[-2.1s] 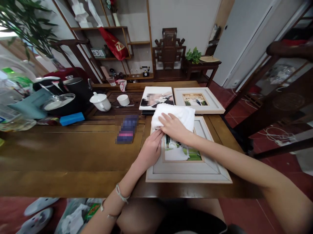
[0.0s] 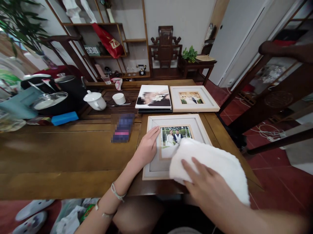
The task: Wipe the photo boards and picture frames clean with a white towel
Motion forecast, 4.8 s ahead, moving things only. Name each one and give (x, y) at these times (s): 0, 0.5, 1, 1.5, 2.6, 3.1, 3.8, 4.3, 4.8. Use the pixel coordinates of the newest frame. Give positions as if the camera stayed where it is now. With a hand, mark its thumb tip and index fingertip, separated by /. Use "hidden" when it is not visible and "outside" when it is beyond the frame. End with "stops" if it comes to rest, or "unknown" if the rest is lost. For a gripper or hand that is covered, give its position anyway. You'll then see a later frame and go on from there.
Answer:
white folded towel: (209, 170) (201, 124) (211, 133) (188, 145) (191, 150) (193, 127) (196, 125) (186, 154) (174, 110)
right hand: (191, 181)/(184, 178) (196, 135)/(187, 134) (210, 144)/(195, 140) (184, 163)/(176, 164) (190, 169)/(173, 166) (189, 136)/(177, 134) (189, 135)/(180, 132) (176, 173)/(175, 173) (167, 119)/(161, 119)

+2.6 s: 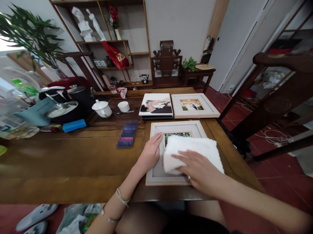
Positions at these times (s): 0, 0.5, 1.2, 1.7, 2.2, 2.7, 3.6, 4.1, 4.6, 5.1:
white folded towel: (193, 155) (194, 133) (197, 131) (188, 159) (175, 118) (196, 123) (196, 133) (195, 156) (191, 123) (197, 163)
right hand: (193, 175)/(175, 171) (191, 142)/(179, 140) (191, 140)/(182, 138) (179, 178)/(178, 179) (169, 125)/(163, 126) (191, 132)/(183, 133) (198, 144)/(182, 142) (199, 172)/(182, 175) (194, 135)/(180, 130) (203, 184)/(183, 182)

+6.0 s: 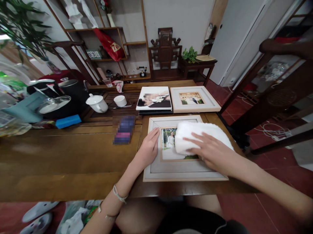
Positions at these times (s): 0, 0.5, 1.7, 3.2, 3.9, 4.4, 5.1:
white folded towel: (202, 139) (201, 149) (206, 165) (200, 135) (191, 135) (170, 119) (200, 117)
left hand: (157, 140)/(162, 131) (157, 140)/(162, 131) (158, 140)/(163, 131) (156, 140)/(162, 131) (162, 143)/(163, 131) stops
right hand: (207, 154)/(187, 152) (200, 170)/(180, 164) (199, 192)/(190, 187) (194, 146)/(180, 139) (197, 147)/(180, 145) (159, 128)/(157, 127) (195, 126)/(190, 126)

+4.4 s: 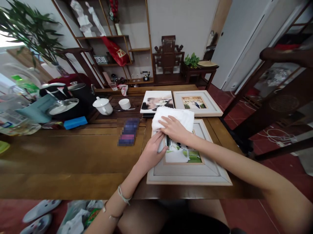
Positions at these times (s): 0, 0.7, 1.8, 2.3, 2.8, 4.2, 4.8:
white folded towel: (173, 122) (202, 121) (201, 124) (201, 127) (198, 141) (194, 157) (197, 126)
left hand: (166, 147)/(167, 134) (166, 146)/(167, 133) (166, 148)/(168, 138) (166, 147)/(166, 134) (161, 143)/(166, 135) stops
right hand: (163, 131)/(161, 130) (198, 130)/(192, 130) (194, 135)/(189, 134) (195, 136)/(189, 136) (188, 155)/(179, 151) (193, 175)/(178, 175) (199, 134)/(184, 132)

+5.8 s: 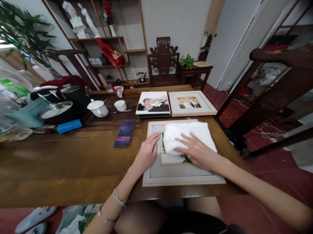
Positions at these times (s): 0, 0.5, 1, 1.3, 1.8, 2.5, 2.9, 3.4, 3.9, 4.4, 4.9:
white folded towel: (189, 138) (196, 123) (204, 176) (198, 140) (202, 156) (208, 175) (202, 130) (202, 161) (190, 123) (185, 164) (220, 158)
right hand: (193, 154)/(174, 150) (202, 134)/(188, 130) (214, 197)/(190, 196) (199, 154)/(185, 151) (201, 176)/(183, 169) (188, 186)/(179, 180) (204, 143)/(190, 136) (201, 186)/(183, 177) (187, 132)/(175, 127) (174, 195)/(165, 185) (221, 175)/(202, 173)

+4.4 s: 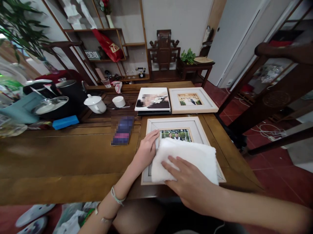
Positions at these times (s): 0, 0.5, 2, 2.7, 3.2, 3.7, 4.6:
white folded towel: (185, 162) (221, 157) (170, 117) (195, 119) (187, 121) (182, 129) (178, 130)
left hand: (155, 140)/(163, 134) (155, 141)/(162, 134) (154, 140)/(162, 134) (154, 141)/(162, 133) (155, 141)/(163, 133) (155, 140)/(161, 132) (148, 135)/(149, 127)
right hand: (174, 194)/(165, 183) (222, 174)/(202, 171) (157, 127)/(153, 124) (188, 130)/(183, 128) (185, 134)/(172, 130) (176, 141)/(165, 138) (175, 143)/(162, 140)

